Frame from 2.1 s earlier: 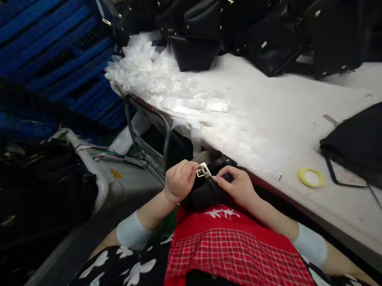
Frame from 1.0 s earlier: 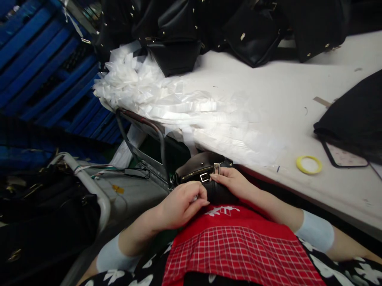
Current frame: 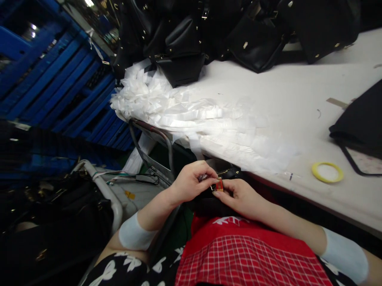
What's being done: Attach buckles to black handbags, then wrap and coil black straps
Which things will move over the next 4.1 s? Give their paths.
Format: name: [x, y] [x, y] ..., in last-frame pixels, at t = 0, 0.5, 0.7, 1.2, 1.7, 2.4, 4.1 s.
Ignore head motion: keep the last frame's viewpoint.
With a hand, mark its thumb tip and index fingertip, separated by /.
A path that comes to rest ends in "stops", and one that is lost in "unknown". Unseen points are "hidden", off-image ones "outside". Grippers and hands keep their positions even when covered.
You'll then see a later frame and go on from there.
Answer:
black leather handbag with gold clasp: [216, 192] [218, 186] [219, 183] [224, 187] [231, 190] [228, 189] [218, 185]
left hand: [217, 180]/[216, 181] [218, 180]/[216, 186] [217, 177]/[220, 181] [228, 164]/[222, 169] [228, 169]/[225, 172] [233, 171]/[227, 176] unknown
right hand: [215, 194]/[222, 201] [220, 182]/[225, 189] [222, 177]/[226, 180] [230, 170]/[229, 172] [232, 163]/[226, 170] [231, 170]/[228, 172] [227, 176]/[224, 180]

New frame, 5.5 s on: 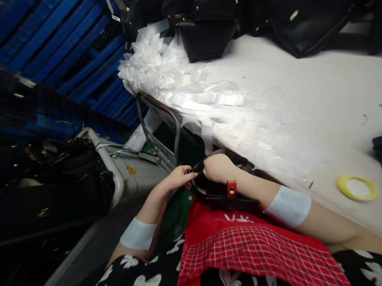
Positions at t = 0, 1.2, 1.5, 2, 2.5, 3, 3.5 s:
left hand: [201, 175]/[194, 177] [192, 173]/[184, 182] [191, 172]/[188, 181] [191, 172]/[187, 181] [192, 171]/[188, 180] [191, 170]/[184, 178] [190, 171]/[183, 178]
right hand: [201, 175]/[204, 179] [200, 171]/[207, 175] [201, 174]/[205, 175] [196, 183]/[196, 175] [198, 176]/[200, 177] [201, 180]/[200, 180] [199, 178]/[199, 178]

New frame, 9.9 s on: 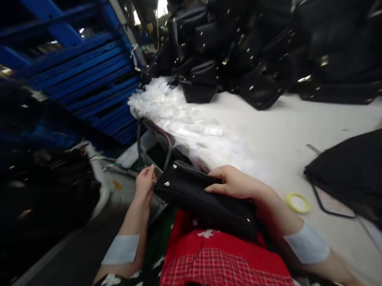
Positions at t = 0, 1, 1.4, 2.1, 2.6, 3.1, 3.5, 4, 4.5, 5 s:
black leather handbag with gold clasp: [206, 202] [203, 200] [202, 199] [195, 201] [178, 213] [175, 209] [176, 190] [192, 192] [195, 191] [194, 189]
left hand: [155, 162]/[155, 170] [171, 176]/[169, 180] [176, 173]/[178, 170] [169, 172]/[167, 172] [169, 185]/[168, 185] unknown
right hand: [206, 191]/[207, 192] [198, 186]/[201, 189] [196, 188]/[200, 190] [200, 196]/[198, 194] [194, 239]/[176, 225] [190, 240]/[172, 230] [195, 185]/[197, 183] [201, 198]/[204, 204] stops

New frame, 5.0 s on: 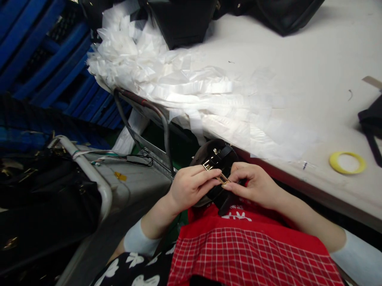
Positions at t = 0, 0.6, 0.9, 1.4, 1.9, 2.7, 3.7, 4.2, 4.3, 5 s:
left hand: [216, 181]/[219, 173] [216, 185]/[221, 180] [215, 185]/[219, 181] [213, 177]/[216, 172] [214, 177]/[217, 174] [221, 178]/[221, 183] [224, 182]/[216, 186] [218, 177]/[219, 181] [218, 178]/[219, 182] [224, 188]/[217, 190]
right hand: [224, 186]/[230, 190] [226, 190]/[235, 195] [226, 188]/[235, 194] [226, 183]/[235, 190] [223, 185]/[232, 191] [226, 185]/[228, 190] [223, 189]/[229, 193] [223, 188]/[228, 192] [223, 189]/[228, 193] [224, 197]/[231, 199]

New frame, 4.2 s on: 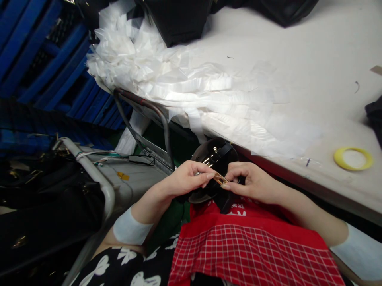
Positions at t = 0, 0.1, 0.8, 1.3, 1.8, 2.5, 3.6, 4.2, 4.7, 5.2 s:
black leather handbag with gold clasp: [215, 171] [215, 171] [215, 170] [214, 171] [213, 171] [208, 172] [207, 176] [209, 175] [211, 172] [206, 172]
left hand: [217, 176]/[219, 180] [217, 177]/[218, 180] [224, 187]/[217, 189] [220, 182]/[221, 180] [222, 183]/[225, 185] [177, 155]/[176, 154] [171, 184]/[175, 181] [179, 190]/[181, 184] [185, 188]/[187, 179] [177, 181]/[181, 177]
right hand: [222, 187]/[228, 191] [222, 187]/[227, 192] [223, 196]/[230, 197] [224, 189]/[231, 192] [227, 200]/[229, 192] [241, 207]/[234, 201] [185, 203]/[188, 195] [187, 184]/[193, 188] [193, 190]/[194, 187] [185, 190]/[192, 189]

